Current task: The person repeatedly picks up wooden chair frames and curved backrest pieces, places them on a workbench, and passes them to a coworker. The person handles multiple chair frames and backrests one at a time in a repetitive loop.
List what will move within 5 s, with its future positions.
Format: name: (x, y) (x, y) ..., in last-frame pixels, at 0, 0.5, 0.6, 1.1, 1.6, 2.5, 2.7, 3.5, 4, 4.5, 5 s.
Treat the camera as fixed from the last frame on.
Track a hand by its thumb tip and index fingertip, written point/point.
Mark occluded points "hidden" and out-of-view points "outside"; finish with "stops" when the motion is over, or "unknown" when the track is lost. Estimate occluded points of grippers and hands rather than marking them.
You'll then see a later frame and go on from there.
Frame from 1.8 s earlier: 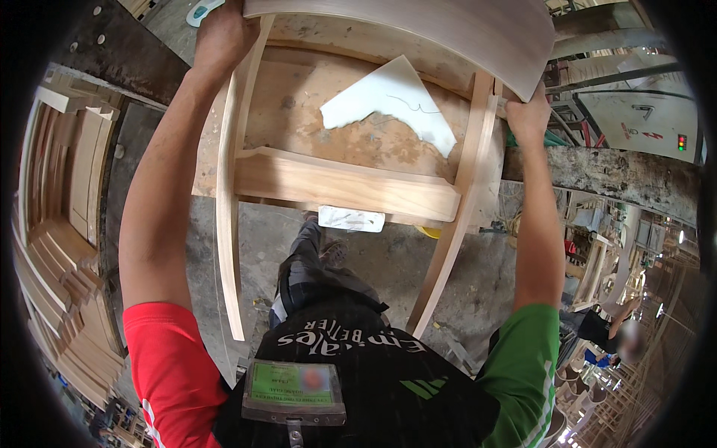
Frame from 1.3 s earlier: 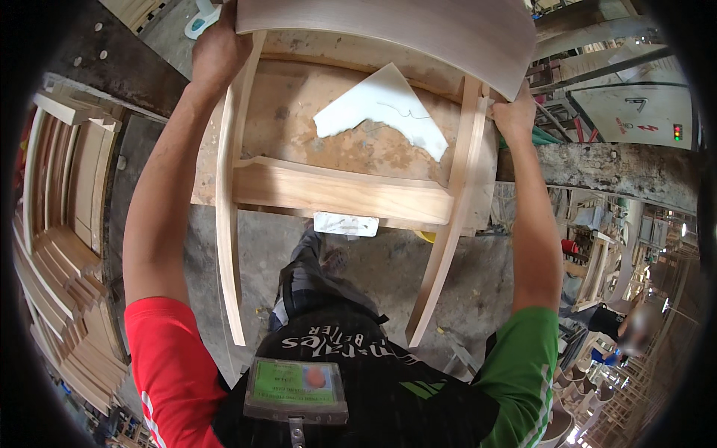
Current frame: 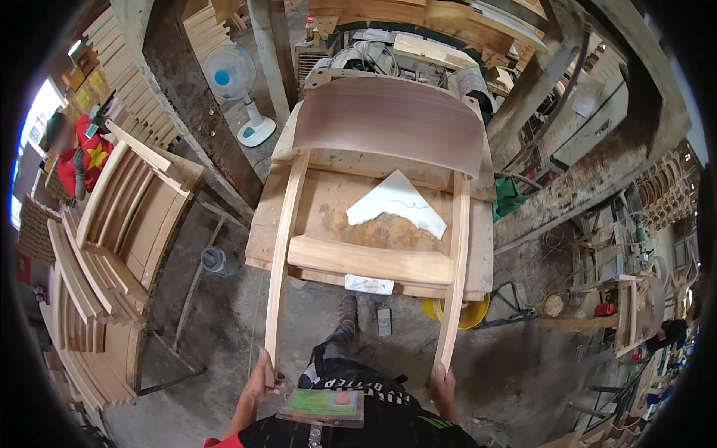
light wooden chair frame: (371, 262) (397, 199) (397, 193) (398, 152) (396, 144) stops
curved brown backrest: (390, 119) (412, 73) (412, 68) (410, 54) (390, 48) (394, 54) (390, 55) (394, 64) (397, 64) (398, 62) (392, 61)
left hand: (260, 345)/(280, 361) (285, 297)/(295, 309) (286, 289)/(296, 302) (284, 241)/(294, 258) (285, 230)/(294, 250) stops
right hand: (440, 364)/(434, 369) (473, 292)/(465, 299) (473, 286)/(465, 294) (465, 263)/(465, 263) (462, 261)/(470, 257) (459, 262)/(469, 258) (459, 262)/(469, 258) (463, 261)/(474, 255) (463, 261)/(475, 256) (460, 264)/(471, 258) (456, 265)/(470, 259)

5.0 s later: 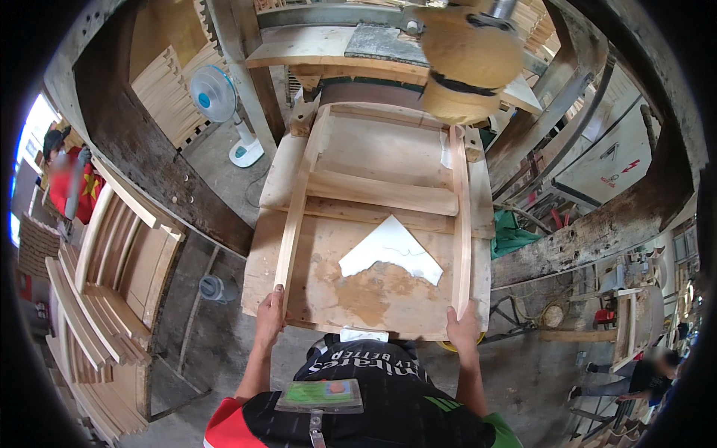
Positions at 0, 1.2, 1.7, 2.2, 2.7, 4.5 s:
light wooden chair frame: (383, 193) (386, 192) (385, 192) (385, 192) (383, 200) (370, 259)
curved brown backrest: (381, 94) (419, 105) (422, 106) (383, 99) (399, 104) (390, 138)
left hand: (278, 287)/(288, 299) (272, 271)/(288, 291) (272, 276)/(287, 292) (271, 272)/(289, 289) (258, 279)/(279, 296) (296, 224)/(292, 237)
right hand: (450, 309)/(464, 301) (462, 299)/(449, 309) (463, 300)/(449, 310) (465, 298)/(449, 304) (466, 312)/(448, 317) (418, 340)/(427, 339)

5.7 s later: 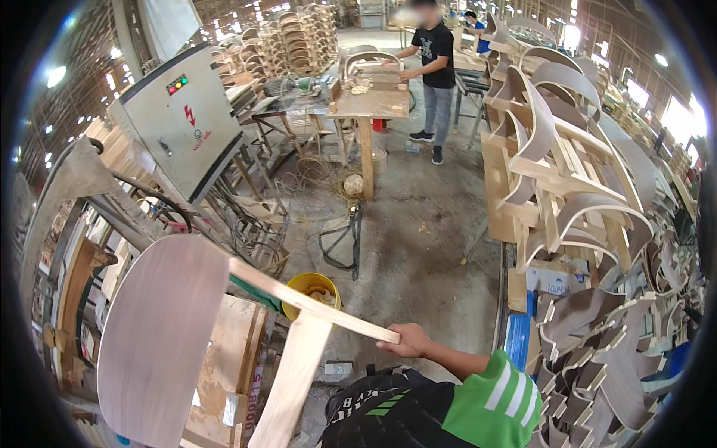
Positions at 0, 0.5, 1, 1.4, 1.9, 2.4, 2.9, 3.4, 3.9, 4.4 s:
light wooden chair frame: (291, 381) (330, 316) (359, 174) (362, 145) (369, 126) (369, 112) (363, 109) (357, 107) stops
curved brown backrest: (159, 336) (254, 188) (370, 21) (366, 25) (375, 47) (368, 55) (362, 59) (360, 58) (361, 58) hidden
left hand: (241, 398)/(244, 401) (229, 367)/(228, 361) (283, 271)/(275, 270) (285, 214)/(280, 218) (310, 159)/(303, 162) (323, 127)/(318, 134) (323, 120)/(318, 128) (321, 119)/(313, 126) (334, 216)/(332, 227) (367, 296)/(376, 295)
right hand: (377, 346)/(385, 337) (427, 317)/(429, 316) (439, 218)/(441, 220) (422, 181)/(426, 187) (410, 148)/(413, 154) (401, 123)/(406, 129) (394, 116)/(398, 121) (391, 113)/(396, 117) (372, 175)/(375, 180) (300, 208)/(303, 211)

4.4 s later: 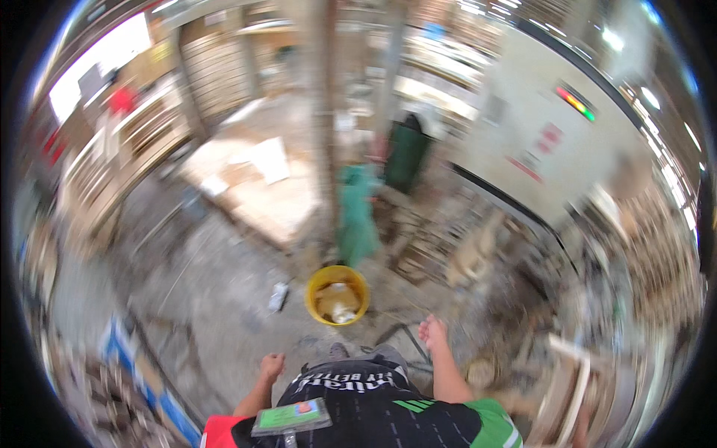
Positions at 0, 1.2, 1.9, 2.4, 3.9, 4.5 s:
light wooden chair frame: hidden (141, 110) (141, 110) (141, 110) (139, 150) (149, 194)
left hand: (285, 351)/(285, 360) (199, 304)/(206, 310) (152, 276)/(158, 283) (117, 184)/(122, 189) (117, 202)/(117, 204) (123, 237)/(123, 240)
right hand: (426, 315)/(424, 318) (283, 271)/(286, 275) (200, 239)/(202, 243) (179, 144)/(181, 146) (175, 159)/(182, 154) (187, 239)/(196, 232)

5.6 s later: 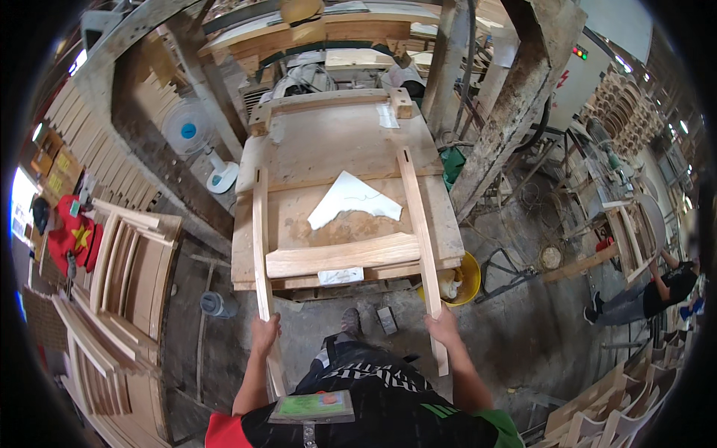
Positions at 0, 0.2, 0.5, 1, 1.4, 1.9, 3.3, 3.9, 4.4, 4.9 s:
light wooden chair frame: (342, 256) (353, 256) (374, 246) (341, 258) stops
curved brown backrest: hidden hidden hidden hidden hidden hidden (403, 201) (335, 132) (338, 150) (339, 154)
left hand: (279, 313)/(277, 316) (279, 309)/(268, 306) (313, 249)/(297, 237) (490, 328)/(494, 322) (480, 361)/(483, 357) (488, 387)/(497, 379) (305, 220)/(291, 187) (255, 152)/(250, 145) (257, 159)/(249, 154) (259, 165)/(249, 160)
right hand: (425, 314)/(435, 301) (424, 324)/(438, 311) (440, 346)/(459, 337) unknown

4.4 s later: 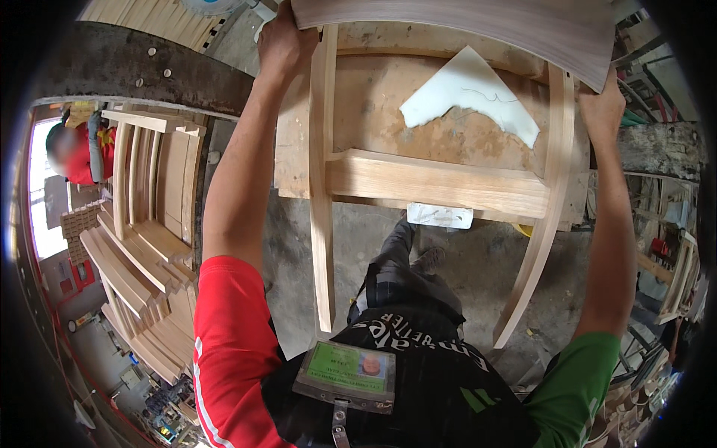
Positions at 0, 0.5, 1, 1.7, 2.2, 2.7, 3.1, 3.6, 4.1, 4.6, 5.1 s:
light wooden chair frame: (437, 185) (437, 185) (437, 185) (437, 185) (437, 185) (437, 185) (438, 174) (466, 83) (454, 33) (453, 19) (454, 20)
curved brown backrest: (465, 16) (466, 23) (574, 45) (566, 35) (453, 3) outside outside outside outside outside outside
left hand: (311, 12)/(297, 4) (314, 20)/(296, 13) (307, 18)/(295, 9) (311, 17)/(299, 7) (308, 24)/(296, 11) (318, 56)/(296, 42) (307, 278)/(332, 281) (326, 216)/(339, 220) (315, 155)/(329, 164) (324, 136)/(336, 149) (322, 138)/(335, 149)

